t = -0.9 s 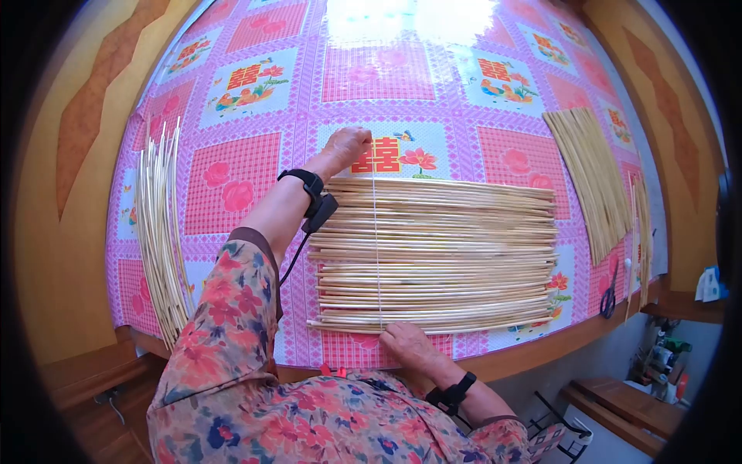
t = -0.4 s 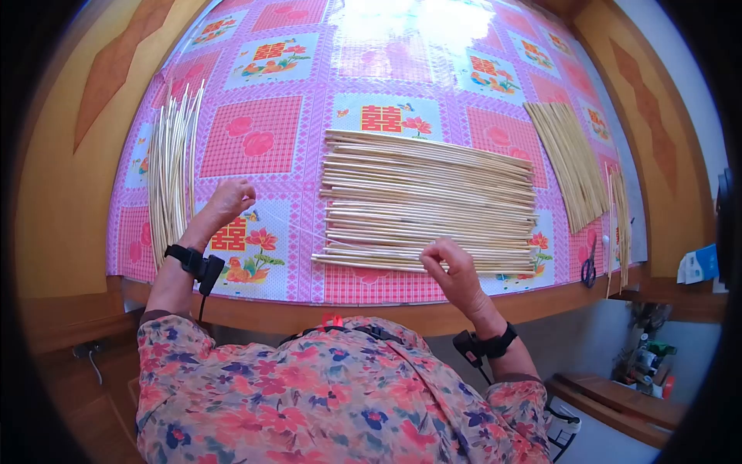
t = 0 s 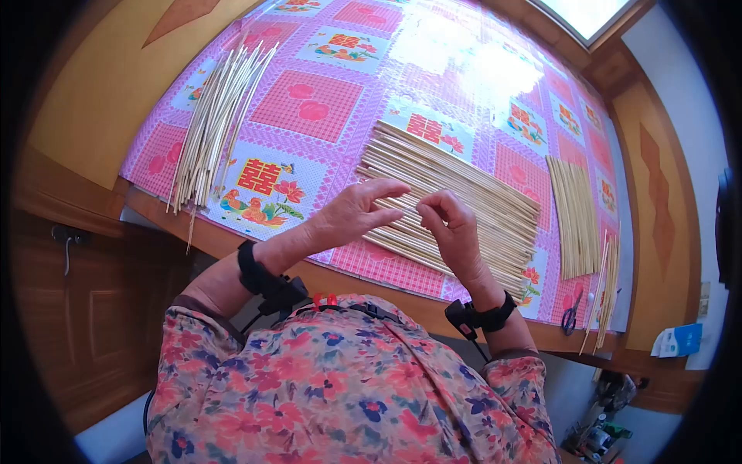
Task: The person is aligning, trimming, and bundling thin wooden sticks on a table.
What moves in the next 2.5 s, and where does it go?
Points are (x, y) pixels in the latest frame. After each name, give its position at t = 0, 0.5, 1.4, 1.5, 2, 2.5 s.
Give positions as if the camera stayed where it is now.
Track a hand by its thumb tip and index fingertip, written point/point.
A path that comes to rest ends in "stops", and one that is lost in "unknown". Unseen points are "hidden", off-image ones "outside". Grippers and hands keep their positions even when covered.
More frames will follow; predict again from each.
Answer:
thin white string: (412, 205) (415, 225) (392, 222) (391, 224) (394, 221) (396, 212)
left hand: (401, 206)/(408, 188) (402, 227)/(403, 226) (380, 219)/(394, 213) (381, 224)/(395, 222) (384, 217)/(397, 218) (386, 204)/(399, 206)
right hand: (419, 208)/(423, 207) (440, 212)/(436, 215) (403, 237)/(402, 232) (401, 238)/(397, 234) (398, 234)/(398, 230) (401, 214)/(403, 209)

